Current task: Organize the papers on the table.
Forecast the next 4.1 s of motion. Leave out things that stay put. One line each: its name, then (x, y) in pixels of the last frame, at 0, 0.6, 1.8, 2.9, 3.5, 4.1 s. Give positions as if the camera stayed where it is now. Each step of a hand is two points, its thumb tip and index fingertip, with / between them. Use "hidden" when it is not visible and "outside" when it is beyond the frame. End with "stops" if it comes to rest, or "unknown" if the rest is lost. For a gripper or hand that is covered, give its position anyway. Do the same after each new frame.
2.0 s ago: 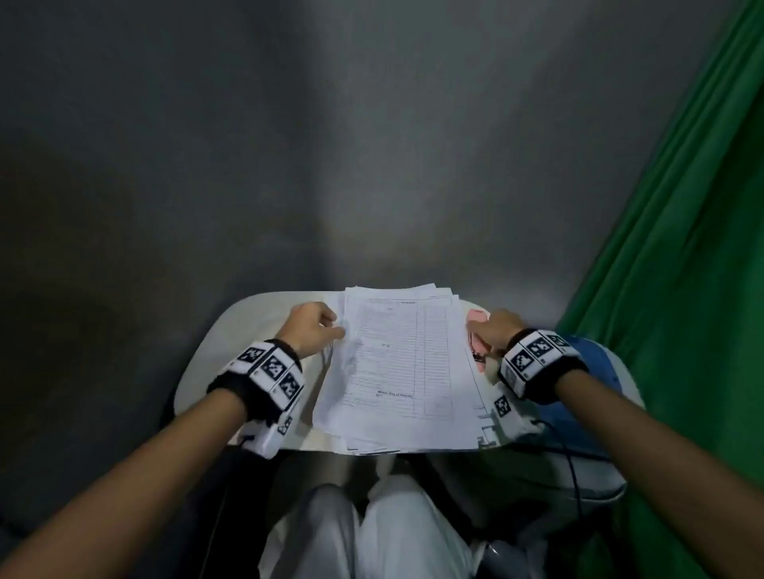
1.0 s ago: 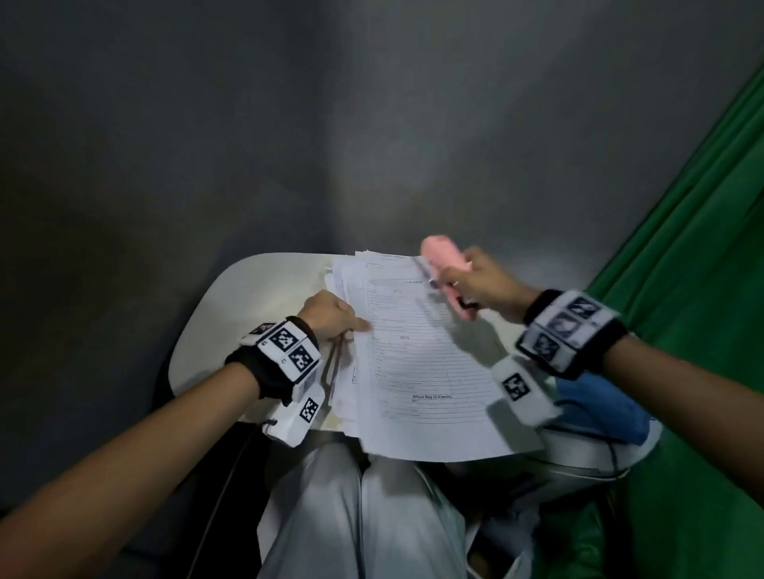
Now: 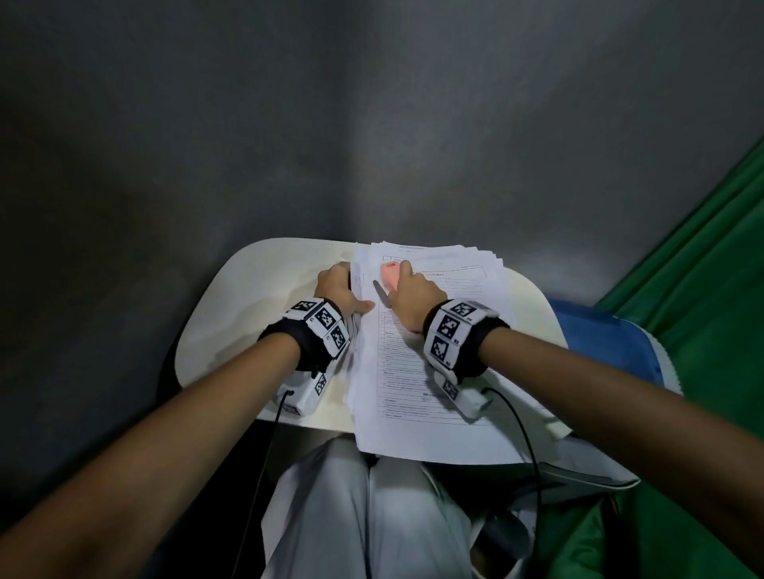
pink stapler: (393, 284) (418, 279) (488, 309) (488, 279) (518, 273) (505, 299)
set of printed sheets with lined form on top: (427, 358) (433, 351) (437, 352) (440, 355) (452, 351) (451, 351)
left hand: (375, 305)/(357, 280) (374, 304)/(345, 271) (407, 343)/(426, 301) (416, 341)/(440, 313) (422, 334)/(428, 309) (484, 318)/(479, 306)
right hand: (381, 281)/(405, 275) (414, 267)/(430, 264) (482, 298)/(505, 295) (478, 279)/(497, 274) (513, 284)/(523, 254) (500, 313)/(505, 283)

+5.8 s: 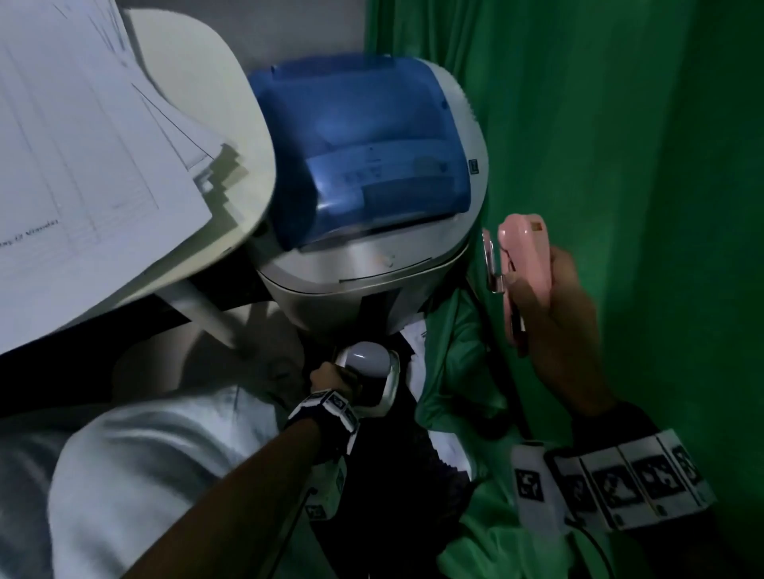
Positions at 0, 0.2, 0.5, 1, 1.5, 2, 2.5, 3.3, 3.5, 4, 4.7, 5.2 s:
pink stapler: hidden (509, 271) (363, 126) (15, 112) (49, 196) (21, 145) (170, 81) hidden hidden hidden hidden hidden
set of printed sheets with lined form on top: (60, 179) (60, 179) (60, 179) (23, 193) (16, 210) (34, 221) outside outside outside (42, 148) outside outside
left hand: (350, 382)/(343, 375) (350, 375)/(349, 372) (372, 435)/(369, 419) outside outside outside outside unknown

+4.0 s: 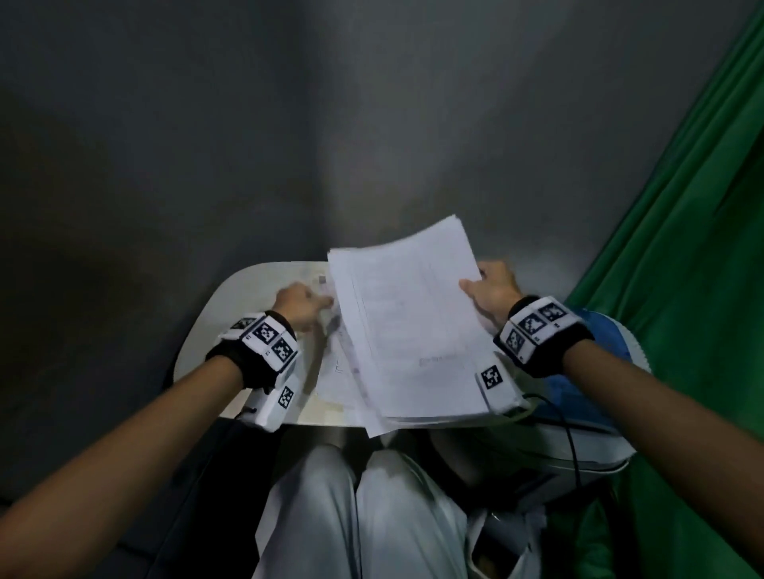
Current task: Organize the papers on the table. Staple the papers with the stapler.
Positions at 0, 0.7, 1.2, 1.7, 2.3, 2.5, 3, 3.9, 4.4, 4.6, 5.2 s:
pink stapler: hidden hidden hidden hidden (534, 232) (548, 89) (433, 74) (403, 81) (529, 89) (556, 138) (504, 316)
set of printed sheets with lined form on top: (412, 322) (396, 305) (404, 223) (406, 224) (397, 236) (409, 241) (428, 263) (428, 267) (347, 275) (291, 302) (257, 331)
left hand: (334, 295)/(324, 309) (319, 253)/(320, 254) (358, 221)/(333, 199) (351, 224)/(343, 205) (338, 223)/(332, 214) (353, 229)/(347, 218) (373, 238)/(367, 228) (368, 241)/(357, 226) (281, 248)/(246, 221) (226, 284)/(235, 281) (239, 330)/(250, 294)
right hand: (463, 281)/(461, 278) (448, 265)/(448, 264) (458, 227)/(489, 196) (457, 260)/(474, 228) (524, 216)/(547, 216) (555, 14)/(558, 39) (437, 3)/(425, 40) (395, 14)/(391, 58) (537, 12)/(530, 43) (562, 83)/(554, 99) (500, 321)/(514, 308)

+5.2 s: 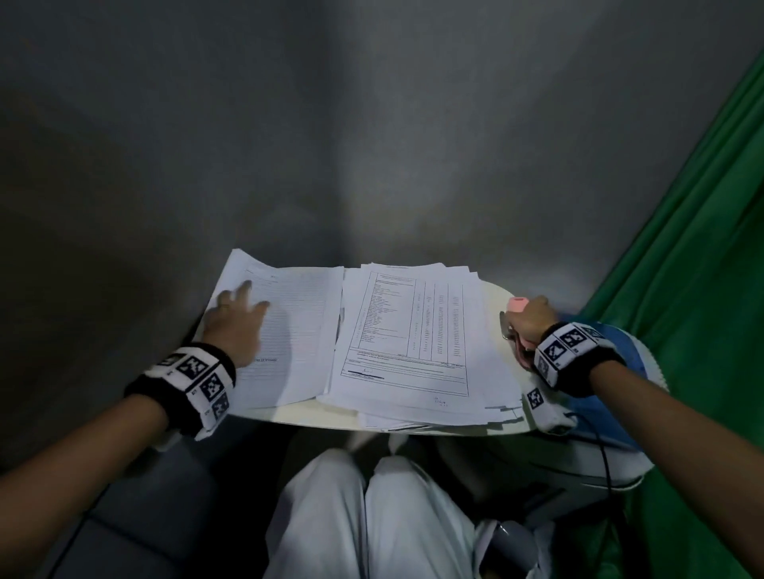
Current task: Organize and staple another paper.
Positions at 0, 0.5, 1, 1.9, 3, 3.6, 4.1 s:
pink stapler: (518, 327) (506, 311) (481, 299) (386, 322) (445, 313) (474, 324) (481, 322)
set of printed sheets with table and black bar: (408, 343) (422, 343) (435, 372) (417, 376) (412, 371) (428, 374) (432, 385)
left hand: (258, 333)/(269, 298) (371, 349)/(340, 342) (389, 400)/(375, 405) (376, 367)/(361, 338) (379, 364)/(354, 319) (371, 331)/(363, 297) (354, 328)/(342, 299)
right hand: (514, 332)/(528, 320) (494, 315)/(502, 322) (466, 298)/(466, 304) (371, 305)/(372, 299) (442, 291)/(444, 285) (481, 299)/(480, 294) (491, 300)/(493, 297)

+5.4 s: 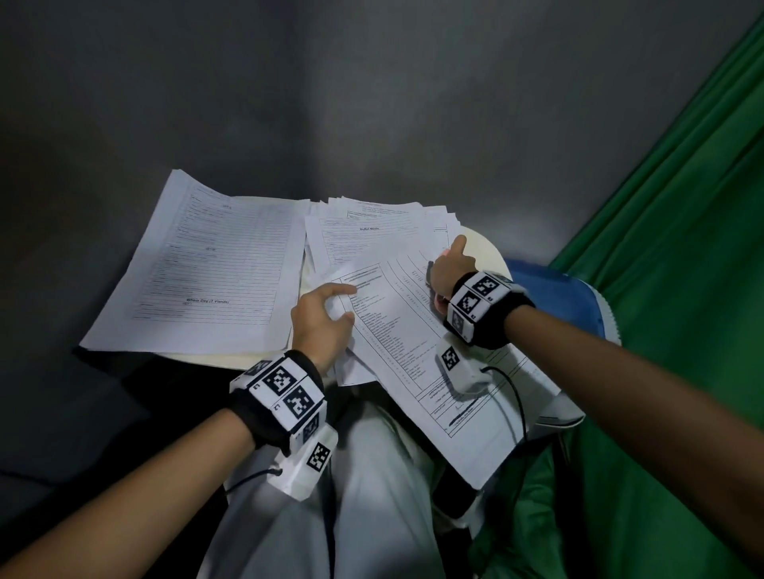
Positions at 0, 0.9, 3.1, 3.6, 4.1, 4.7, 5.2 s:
pink stapler: (443, 272) (454, 254) hidden (628, 407) (521, 254) (455, 281) (430, 309)
set of printed sheets with table and black bar: (432, 352) (429, 336) (376, 332) (376, 332) (376, 332) (364, 343) (386, 332)
right hand: (442, 268)/(454, 253) (451, 234)/(455, 230) unknown

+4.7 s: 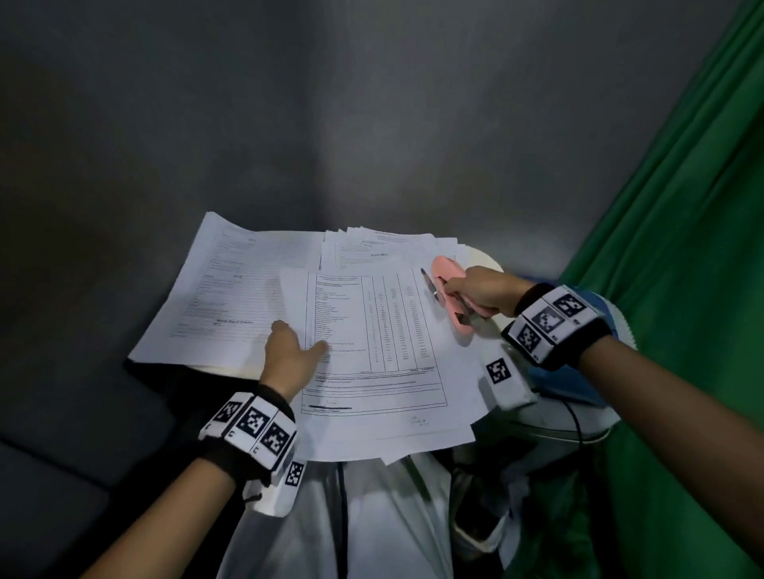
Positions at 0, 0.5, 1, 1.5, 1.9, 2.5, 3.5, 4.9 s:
pink stapler: (451, 294) (428, 320) (454, 225) (433, 221) (437, 189) (479, 134) (361, 21) (526, 62)
set of printed sheets with table and black bar: (372, 356) (392, 345) (388, 201) (384, 200) (390, 191) (378, 193) (365, 198) (276, 260)
left hand: (323, 341)/(289, 330) (331, 321)/(328, 334) (327, 176)/(326, 163) (334, 182)/(289, 152) (343, 142)/(335, 126) (343, 152)/(335, 138) (325, 142)/(318, 162) (208, 184)/(228, 176)
right hand: (447, 286)/(453, 301) (418, 316)/(414, 323) (446, 231)/(437, 229) (415, 223)/(413, 198) (423, 188)/(418, 171) (454, 132)/(465, 118) outside outside/(535, 8)

